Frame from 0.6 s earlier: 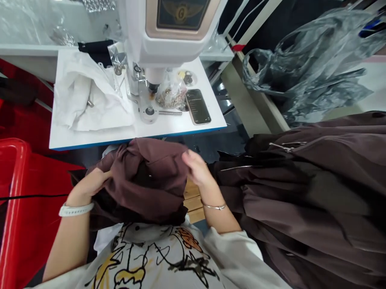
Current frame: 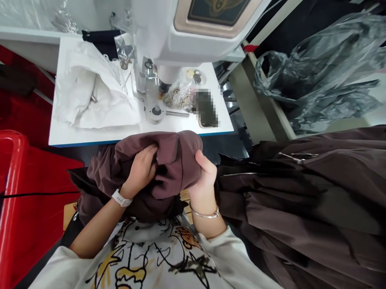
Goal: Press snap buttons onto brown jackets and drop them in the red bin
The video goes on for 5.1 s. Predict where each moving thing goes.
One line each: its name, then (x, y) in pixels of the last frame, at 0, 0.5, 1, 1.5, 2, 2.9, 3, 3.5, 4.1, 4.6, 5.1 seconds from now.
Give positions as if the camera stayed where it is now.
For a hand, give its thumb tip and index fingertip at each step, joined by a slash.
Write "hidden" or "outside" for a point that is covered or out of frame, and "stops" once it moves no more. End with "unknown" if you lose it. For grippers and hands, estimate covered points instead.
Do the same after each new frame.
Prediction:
brown jacket: (145, 175) (137, 182) (133, 176) (129, 178) (128, 178) (128, 178) (126, 178) (130, 181) (129, 181) (128, 178) (128, 179)
metal snap cap: hidden hidden hidden (189, 113) (188, 119) (168, 107) (162, 101) (158, 94) (158, 98) hidden hidden
left hand: (153, 161)/(157, 149) (144, 153)/(143, 155) (155, 167)/(153, 172) (152, 166)/(145, 174) (151, 166)/(144, 173) (150, 165)/(143, 170) stops
right hand: (194, 148)/(183, 145) (160, 162)/(153, 158) (170, 142)/(169, 144) (187, 116)/(186, 113) (188, 118)/(193, 118) (173, 107)/(176, 104) (163, 102)/(168, 98) (164, 104)/(166, 96) (158, 107)/(159, 97) (197, 116)/(193, 111) (175, 93)/(171, 92)

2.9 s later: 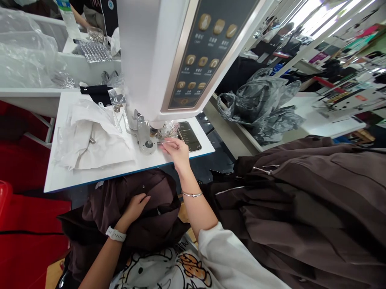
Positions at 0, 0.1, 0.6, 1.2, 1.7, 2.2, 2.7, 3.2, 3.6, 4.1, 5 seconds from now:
brown jacket: (128, 215) (126, 216) (131, 218) (130, 219) (128, 215) (128, 216) (128, 218) (129, 217) (130, 218) (150, 190) (146, 191)
metal snap cap: (160, 143) (155, 139) (151, 134) (152, 138) hidden hidden hidden hidden hidden hidden hidden
left hand: (150, 196)/(143, 204) (150, 196)/(143, 204) (151, 197)/(144, 205) (150, 195)/(143, 203) (150, 195)/(143, 202) (149, 195)/(142, 202) (149, 195)/(142, 203) (149, 195)/(143, 203) (152, 190)/(144, 199) (152, 142)/(149, 146) (152, 140)/(150, 140)
right hand: (165, 143)/(166, 139) (156, 140)/(159, 136) (157, 141)/(158, 136) (153, 145)/(153, 138) (184, 146)/(181, 142) (163, 129)/(160, 129) (166, 125)/(164, 128) (152, 140)/(155, 141) (158, 152)/(155, 154) (158, 145)/(163, 151) (154, 141)/(154, 143)

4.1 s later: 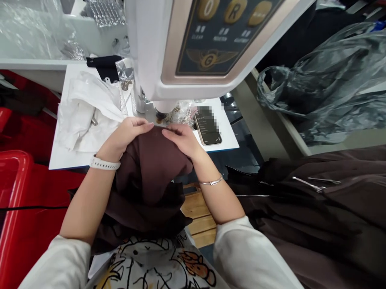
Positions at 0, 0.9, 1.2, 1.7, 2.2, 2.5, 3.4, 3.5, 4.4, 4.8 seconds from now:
brown jacket: (148, 185) (145, 183) (145, 183) (143, 187) (131, 199) stops
metal snap cap: hidden hidden hidden (157, 129) (148, 177) stops
metal snap cap: hidden hidden hidden hidden (190, 134) (183, 134) (170, 118) hidden hidden hidden
left hand: (155, 130)/(152, 134) (157, 126)/(157, 127) (156, 125)/(155, 128) (152, 123)/(150, 131) (160, 192)/(158, 194) (157, 187)/(157, 187) stops
right hand: (163, 133)/(169, 141) (159, 128)/(160, 130) (160, 130)/(160, 131) (160, 132)/(162, 135) (187, 136)/(188, 132) (183, 131)/(182, 131) (176, 117)/(170, 114) (178, 115)/(172, 114) (176, 107)/(173, 107) (156, 131)/(155, 131)

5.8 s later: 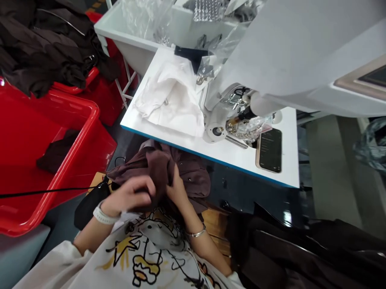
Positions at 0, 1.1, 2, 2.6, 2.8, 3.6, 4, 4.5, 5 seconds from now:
brown jacket: (166, 177) (181, 193) (197, 202) (207, 186) (209, 172) (208, 151) (206, 152) (205, 153) (196, 176)
left hand: (153, 193)/(152, 194) (161, 171)/(160, 162) (207, 177)/(212, 167) (217, 158)/(209, 161) (222, 149)/(214, 152) (229, 117)/(225, 122) (227, 120)/(223, 124) (225, 120)/(220, 124) unknown

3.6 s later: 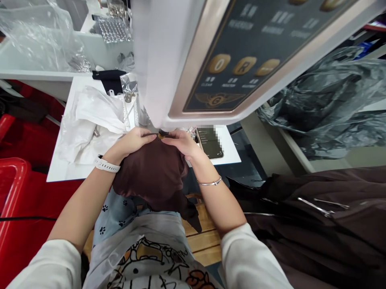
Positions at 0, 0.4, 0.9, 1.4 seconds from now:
brown jacket: (154, 175) (154, 176) (154, 177) (155, 204)
right hand: (161, 140)/(161, 140) (161, 142)/(160, 142) (162, 142)/(162, 143) (165, 198)/(164, 200)

